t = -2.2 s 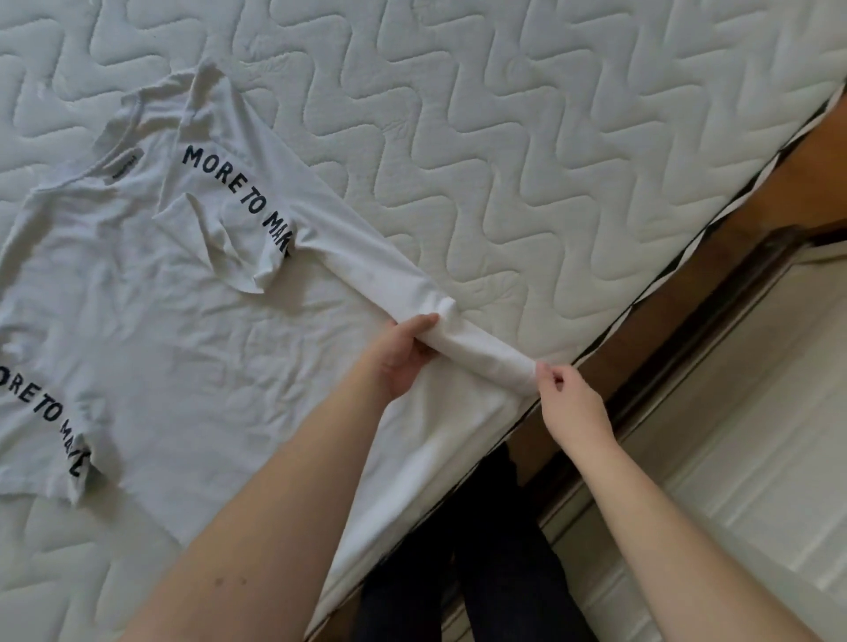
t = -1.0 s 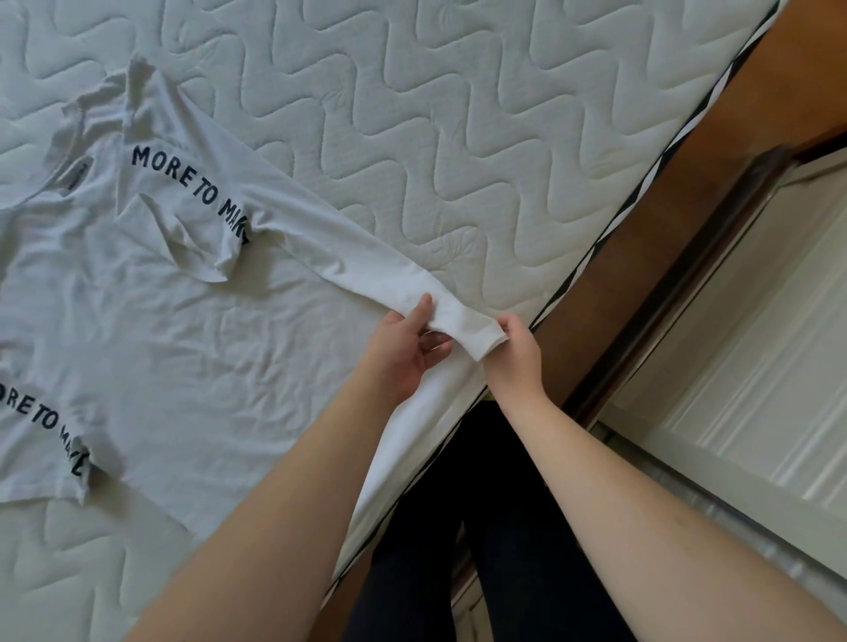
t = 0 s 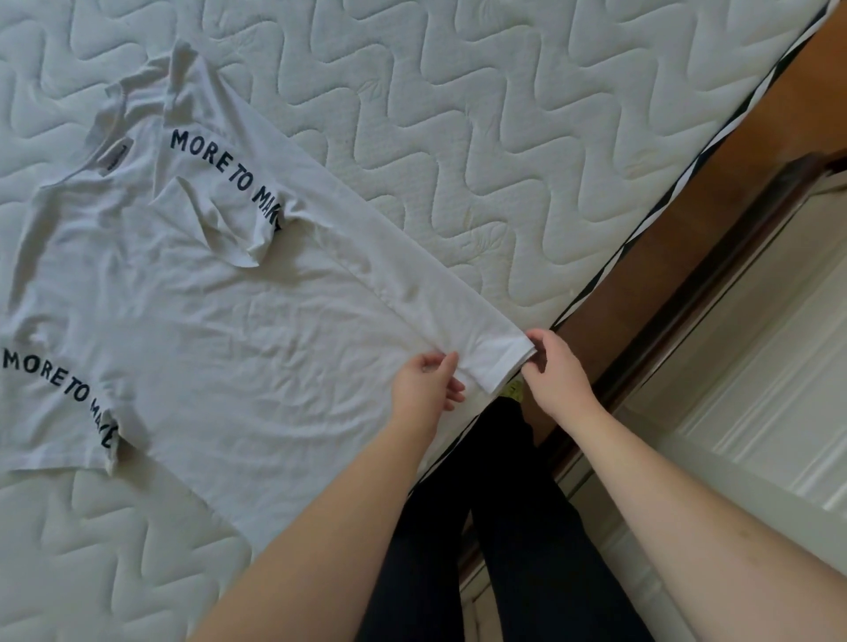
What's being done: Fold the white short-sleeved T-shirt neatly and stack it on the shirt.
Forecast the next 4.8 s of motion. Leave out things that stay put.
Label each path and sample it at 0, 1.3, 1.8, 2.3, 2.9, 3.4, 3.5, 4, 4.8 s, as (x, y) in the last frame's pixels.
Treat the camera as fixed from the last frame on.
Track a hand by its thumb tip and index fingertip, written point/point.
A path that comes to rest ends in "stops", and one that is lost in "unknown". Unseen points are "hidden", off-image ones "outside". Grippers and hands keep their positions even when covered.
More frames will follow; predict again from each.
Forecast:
white short-sleeved T-shirt with black lettering: (251, 324) (240, 294) (222, 289) (226, 299) (245, 285) (237, 271) (237, 269) (242, 272) (244, 307)
left hand: (452, 356)/(448, 363) (269, 238)/(269, 208) (261, 233)/(271, 203) (282, 237)/(267, 214) (190, 86)/(170, 74) (179, 52)/(186, 65) (180, 51)/(187, 60) (187, 48)/(177, 40) (94, 231)/(93, 214)
right hand: (525, 357)/(518, 342) (333, 274)/(331, 236) (319, 243)/(326, 244) (321, 279)/(306, 222) (276, 179)/(263, 143) (280, 188)/(263, 145) (282, 189)/(265, 146) (280, 186)/(265, 149) (283, 185)/(260, 153)

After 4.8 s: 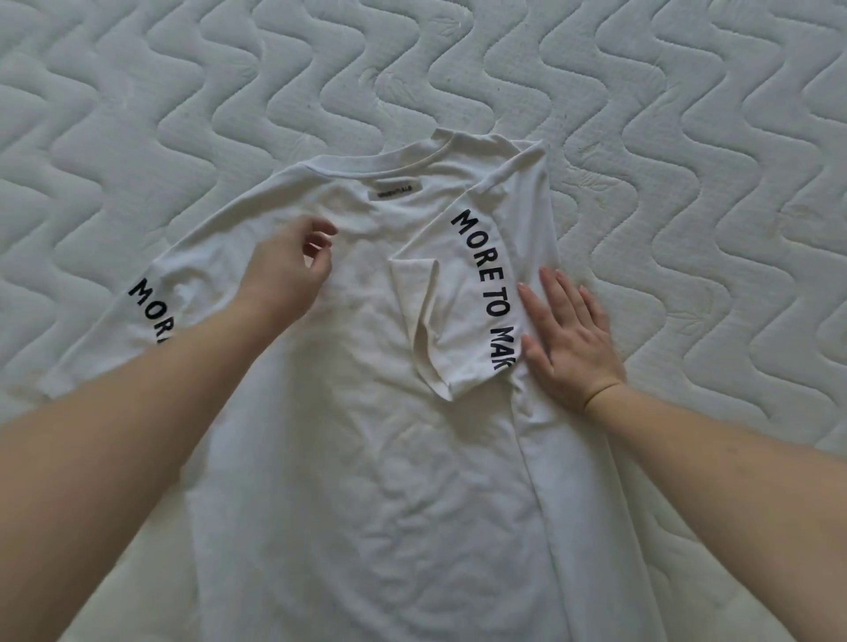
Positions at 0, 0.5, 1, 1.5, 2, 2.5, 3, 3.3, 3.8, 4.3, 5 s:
white short-sleeved T-shirt with black lettering: (390, 410) (378, 430) (334, 433) (332, 425) (379, 402) (406, 395) (407, 399) (413, 406) (405, 412) (402, 429) (395, 453)
left hand: (326, 251)/(337, 234) (115, 331)/(58, 307) (76, 325)/(62, 339) (219, 297)/(234, 278) (223, 252)/(244, 226) (264, 232)/(251, 225) (272, 231)/(255, 232) (277, 237)/(260, 232) (230, 279)/(218, 272) (283, 345)/(277, 344) (274, 443)/(271, 430)
right hand: (526, 332)/(525, 283) (328, 289)/(322, 258) (216, 244)/(219, 248) (237, 201)/(220, 221) (299, 315)/(319, 305) (350, 280)/(367, 262) (337, 276)/(388, 264) (352, 285)/(389, 264) (347, 304)/(382, 264) (366, 288)/(374, 288) (355, 352)/(362, 379)

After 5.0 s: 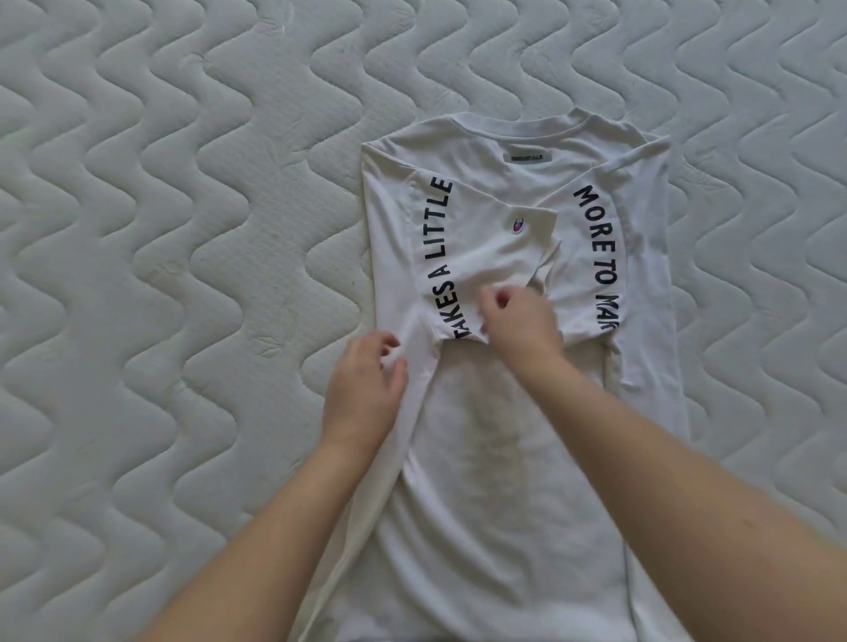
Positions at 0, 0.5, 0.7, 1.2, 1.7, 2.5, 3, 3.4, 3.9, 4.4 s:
white short-sleeved T-shirt with black lettering: (510, 384) (531, 375) (534, 383) (539, 388) (538, 396) (533, 392) (535, 398) (539, 413) (530, 399) (535, 394)
left hand: (400, 358)/(396, 348) (399, 528)/(370, 504) (386, 566)/(363, 535) (403, 555)/(387, 542) (411, 572)/(410, 570) outside/(410, 637) outside/(400, 638) outside outside (431, 462)/(427, 433)
right hand: (484, 291)/(481, 317) (382, 404)/(388, 399) (385, 447)/(388, 434) (436, 513)/(429, 503) (436, 616)/(428, 594) (645, 585)/(666, 558) outside outside outside/(718, 620) (597, 442)/(590, 426)

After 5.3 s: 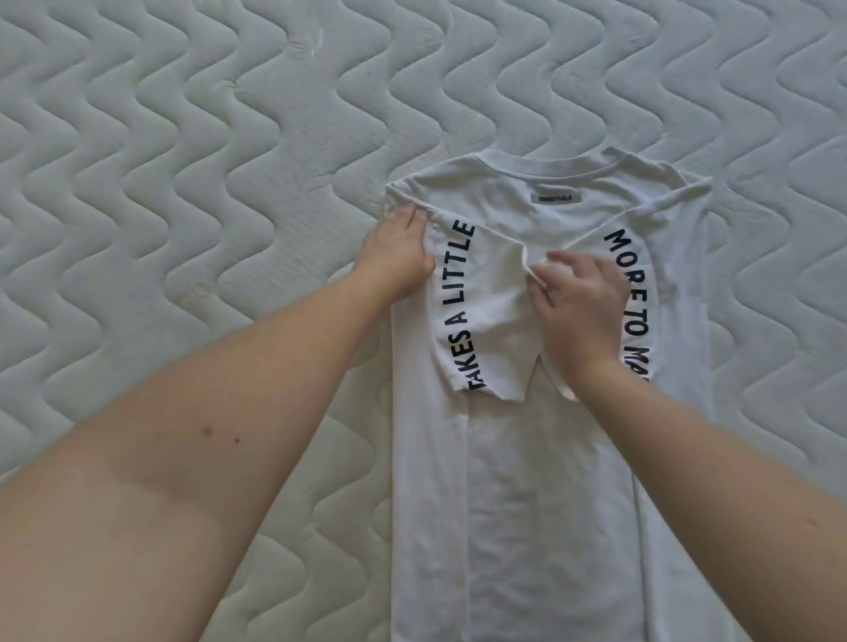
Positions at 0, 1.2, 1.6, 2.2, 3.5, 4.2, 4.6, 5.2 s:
white short-sleeved T-shirt with black lettering: (549, 404) (541, 403) (551, 416) (548, 415) (530, 391) (546, 410) (542, 411) (575, 476)
left hand: (428, 246)/(417, 202) (582, 328)/(548, 285) (566, 324)/(567, 293) (578, 389)/(584, 365) (582, 443)/(601, 395) (472, 553)/(455, 496) (427, 637)/(393, 620) outside
right hand: (532, 276)/(532, 269) (573, 278)/(576, 282) (600, 311)/(606, 315) (634, 372)/(640, 385) (605, 294)/(616, 253) (675, 555)/(723, 530) outside outside

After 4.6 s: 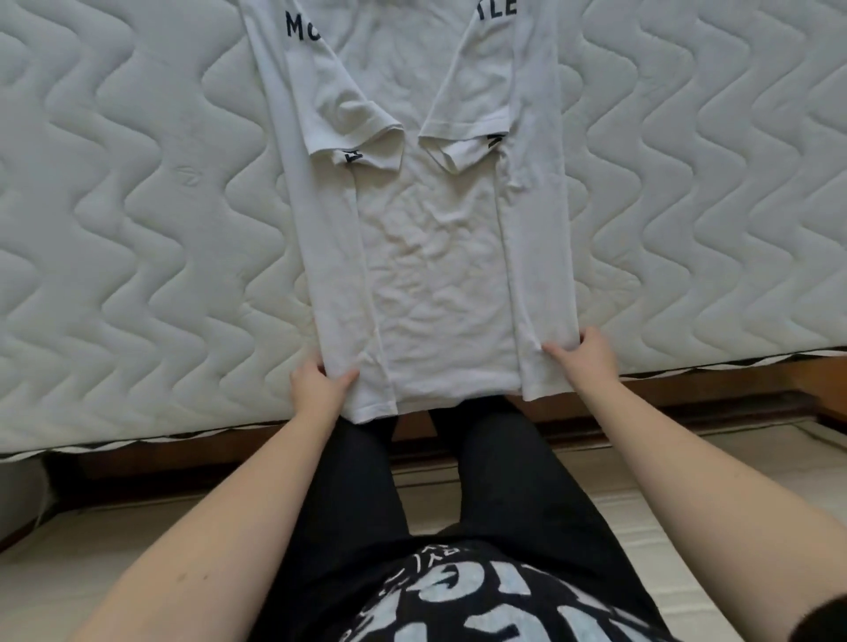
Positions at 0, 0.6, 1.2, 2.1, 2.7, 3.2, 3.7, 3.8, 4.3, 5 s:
white short-sleeved T-shirt with black lettering: (426, 185) (424, 199) (422, 231) (401, 357) (420, 244) (414, 183) (413, 178) (414, 176) (419, 178) (413, 151)
left hand: (356, 371)/(332, 369) (333, 414)/(346, 405) (284, 412)/(293, 403) (253, 480)/(278, 466) (242, 326)/(304, 326) (262, 114)/(298, 131) (273, 73)/(305, 63) (273, 63)/(304, 57) (298, 52)/(301, 39) (283, 48)/(277, 47)
right hand: (541, 343)/(564, 340) (550, 406)/(555, 370) (631, 377)/(618, 362) (624, 456)/(606, 428) (607, 307)/(583, 307) (561, 89)/(525, 89) (520, 44)/(503, 52) (521, 30)/(506, 36) (506, 56)/(516, 30) (524, 36)/(532, 25)

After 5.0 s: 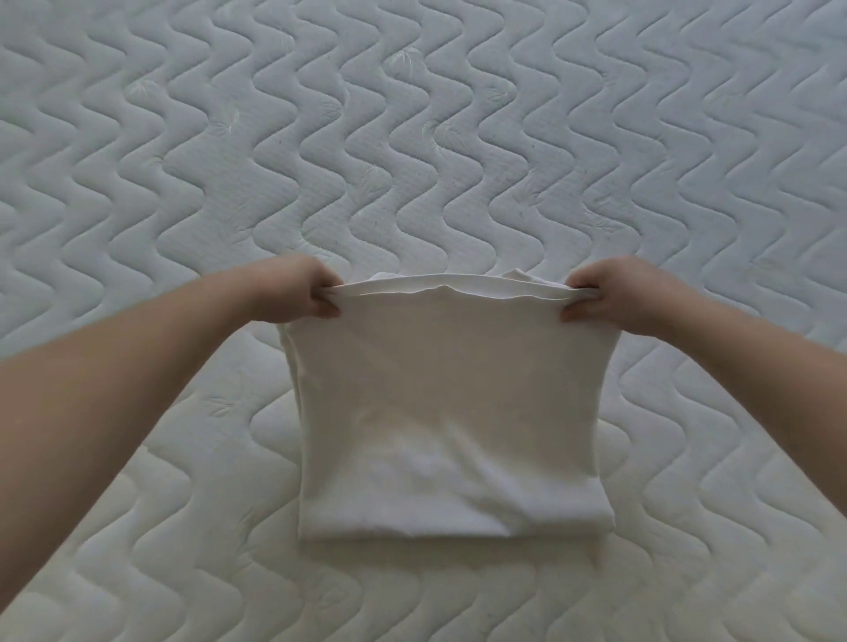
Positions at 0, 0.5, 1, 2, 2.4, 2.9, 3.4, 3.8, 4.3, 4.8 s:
white short-sleeved T-shirt with black lettering: (453, 408) (447, 133) (446, 357) (448, 368) (448, 370) (446, 366) (449, 362) (449, 378) (436, 401) (394, 424)
left hand: (335, 312)/(330, 315) (176, 123)/(159, 137) (324, 476)/(342, 464) (319, 442)/(307, 438) (317, 448)/(317, 448) (326, 416)/(332, 421) (332, 443)/(321, 459) (338, 483)/(335, 483) (287, 451)/(281, 451) (247, 378)/(236, 371)
right hand: (559, 314)/(565, 305) (712, 108)/(717, 116) (593, 455)/(575, 434) (589, 438)/(597, 432) (594, 442)/(580, 442) (571, 409)/(565, 419) (572, 428)/(583, 435) (587, 457)/(602, 478) (529, 536)/(539, 549) (379, 625)/(385, 633)

